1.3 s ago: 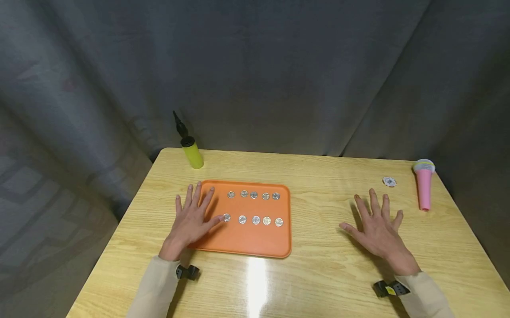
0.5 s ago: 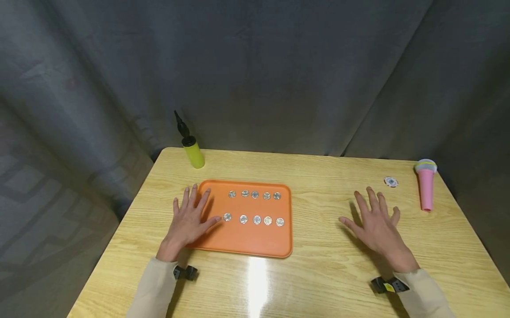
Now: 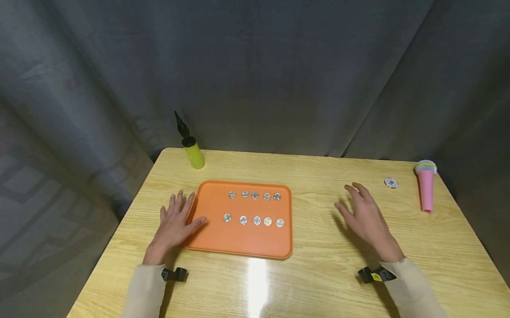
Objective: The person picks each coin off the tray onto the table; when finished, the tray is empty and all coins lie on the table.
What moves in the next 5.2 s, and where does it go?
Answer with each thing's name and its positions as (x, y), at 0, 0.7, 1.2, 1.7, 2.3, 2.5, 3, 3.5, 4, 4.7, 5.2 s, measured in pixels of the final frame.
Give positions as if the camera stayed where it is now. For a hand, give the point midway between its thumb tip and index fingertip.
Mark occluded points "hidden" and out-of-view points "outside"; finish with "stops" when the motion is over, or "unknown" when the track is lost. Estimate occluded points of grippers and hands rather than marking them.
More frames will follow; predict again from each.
silver coin: (277, 197) (277, 197) (277, 197) (277, 197) (277, 197) (277, 197) (278, 197) (278, 198) (285, 197) (305, 199) (306, 199)
right hand: (346, 196) (311, 191) (290, 192) (280, 196) (277, 197) (277, 197) (277, 198) (281, 195) (289, 195) (311, 196) (312, 197)

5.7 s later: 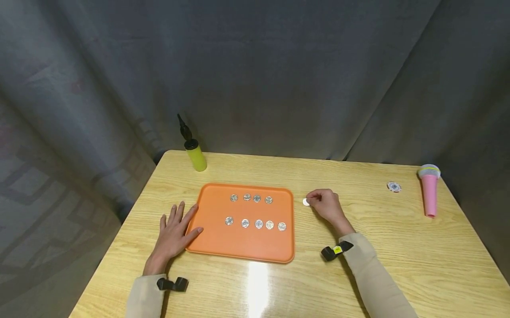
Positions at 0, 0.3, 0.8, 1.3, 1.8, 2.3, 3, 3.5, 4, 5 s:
right hand: (312, 200) (312, 200) (312, 200) (307, 193) (282, 196) (274, 199) (267, 201) (267, 201) (267, 203) (276, 198)

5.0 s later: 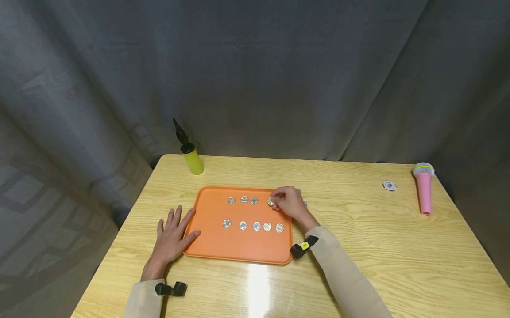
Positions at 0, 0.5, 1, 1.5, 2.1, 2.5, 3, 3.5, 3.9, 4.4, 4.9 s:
silver coin: (271, 201) (279, 201) (292, 198) (308, 200) (317, 202) stops
right hand: (273, 199) (283, 198) (297, 197) (314, 198) (324, 201) (326, 202) (326, 202) (328, 197) (320, 194) (301, 197) (282, 198)

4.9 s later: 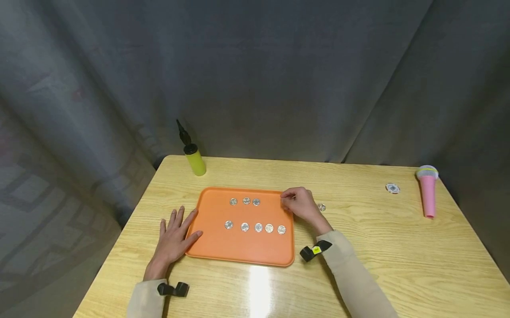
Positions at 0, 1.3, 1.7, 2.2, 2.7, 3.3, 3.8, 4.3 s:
silver coin: (257, 202) (257, 202) (257, 202) (255, 201) (255, 201) (257, 204) (262, 204) (272, 201)
right hand: (284, 200) (260, 201) (254, 201) (254, 203) (255, 204) (258, 204) (264, 203) (276, 200)

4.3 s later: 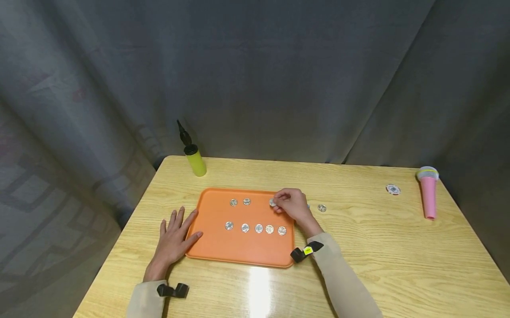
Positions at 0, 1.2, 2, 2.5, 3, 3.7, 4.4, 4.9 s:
silver coin: (273, 202) (315, 202) (335, 206) (337, 209) stops
right hand: (276, 201) (321, 201) (343, 204) (345, 207) (345, 209) (337, 201) (299, 198) (278, 201)

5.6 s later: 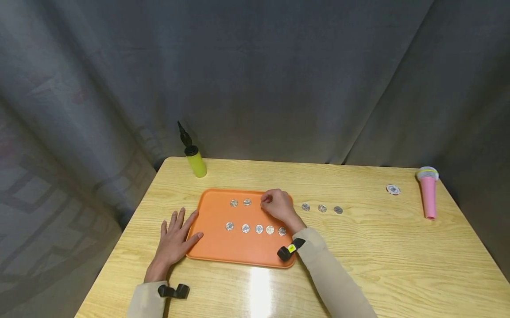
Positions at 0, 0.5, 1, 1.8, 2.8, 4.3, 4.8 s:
silver coin: (247, 202) (247, 202) (247, 202) (247, 203) (252, 206) (288, 202) (302, 203)
right hand: (263, 204) (255, 204) (247, 203) (245, 205) (252, 205) (293, 201) (307, 202)

